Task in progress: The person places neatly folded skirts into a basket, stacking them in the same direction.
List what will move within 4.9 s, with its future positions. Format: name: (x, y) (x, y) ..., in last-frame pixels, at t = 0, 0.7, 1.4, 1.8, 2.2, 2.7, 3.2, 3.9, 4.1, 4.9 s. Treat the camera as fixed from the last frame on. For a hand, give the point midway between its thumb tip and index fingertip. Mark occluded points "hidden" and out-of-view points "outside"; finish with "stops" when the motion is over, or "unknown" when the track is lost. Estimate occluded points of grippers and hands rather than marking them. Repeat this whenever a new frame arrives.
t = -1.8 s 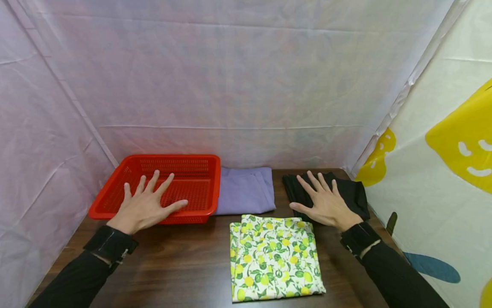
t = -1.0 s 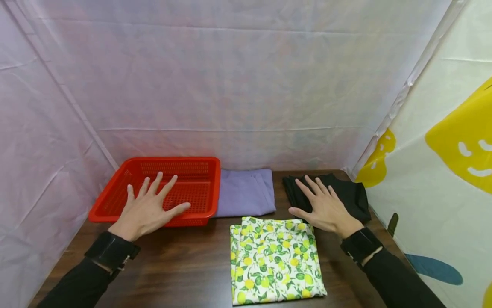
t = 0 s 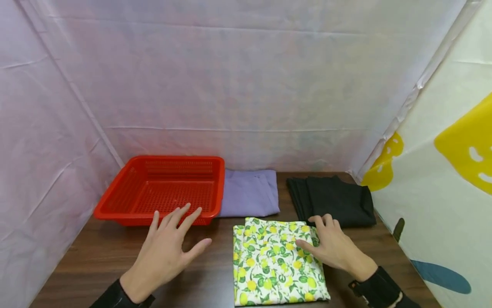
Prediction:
folded lemon-print skirt: (279, 262) (279, 262) (272, 261) (267, 260) (265, 261) (265, 257) (261, 238) (245, 211) (238, 203) (203, 180)
left hand: (204, 223) (226, 246) (241, 252) (244, 250) (241, 246) (241, 241) (236, 224) (220, 201) (212, 195) (182, 175)
right hand: (299, 230) (307, 240) (299, 241) (287, 242) (280, 239) (288, 236) (285, 220) (272, 194) (264, 187) (234, 167)

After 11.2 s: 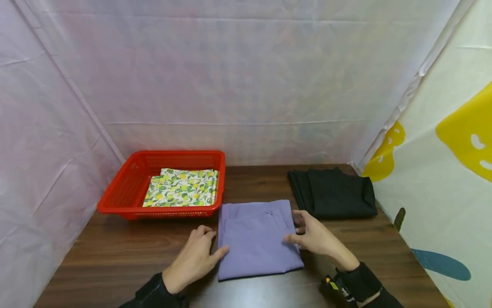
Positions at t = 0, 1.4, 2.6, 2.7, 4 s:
folded purple skirt: (258, 239) (257, 240) (258, 238) (258, 237) (265, 225)
left hand: (222, 241) (235, 235) (233, 234) (234, 233) (240, 215)
right hand: (285, 224) (271, 233) (272, 230) (273, 229) (283, 217)

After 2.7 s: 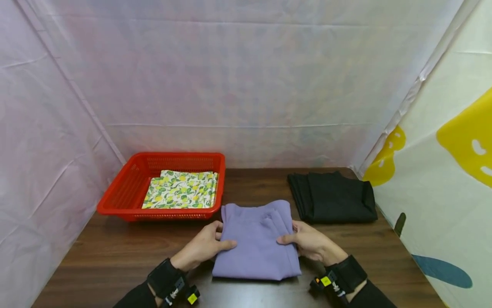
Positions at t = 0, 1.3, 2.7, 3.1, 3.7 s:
folded purple skirt: (257, 240) (264, 228) (237, 194) (222, 187) (202, 178)
left hand: (232, 236) (239, 218) (210, 184) (196, 178) (178, 168)
right hand: (272, 232) (282, 220) (256, 187) (242, 179) (221, 168)

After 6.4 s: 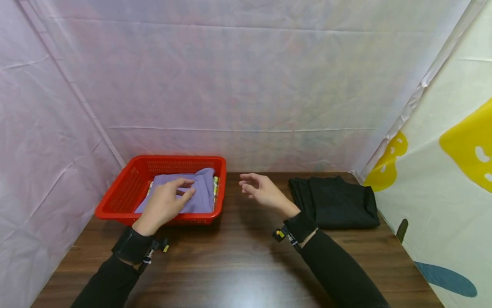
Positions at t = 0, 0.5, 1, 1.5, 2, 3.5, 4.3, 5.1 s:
folded black skirt: (334, 203) (334, 203) (334, 203) (334, 203) (330, 203) (290, 219) (275, 227) (274, 227)
left hand: (194, 187) (210, 196) (228, 200) (244, 205) (262, 213) (263, 234) (248, 242) (250, 223)
right hand: (239, 181) (272, 184) (296, 189) (306, 194) (302, 198) (285, 201) (295, 210) (289, 213)

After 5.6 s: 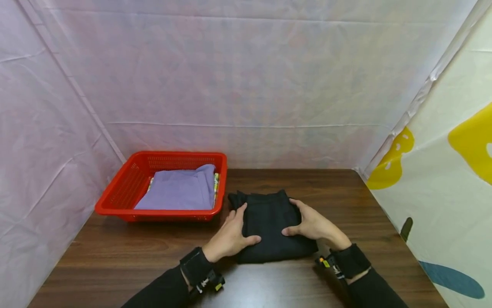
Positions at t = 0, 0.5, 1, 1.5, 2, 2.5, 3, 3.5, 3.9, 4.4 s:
folded black skirt: (271, 227) (270, 228) (270, 227) (271, 224) (274, 217) (271, 208) (260, 196) (245, 186) (229, 181) (210, 179)
left hand: (251, 219) (250, 217) (250, 216) (251, 212) (252, 205) (249, 195) (238, 183) (224, 173) (210, 168) (193, 164)
right hand: (284, 214) (280, 210) (280, 208) (283, 206) (287, 200) (286, 191) (278, 180) (263, 170) (250, 166) (232, 164)

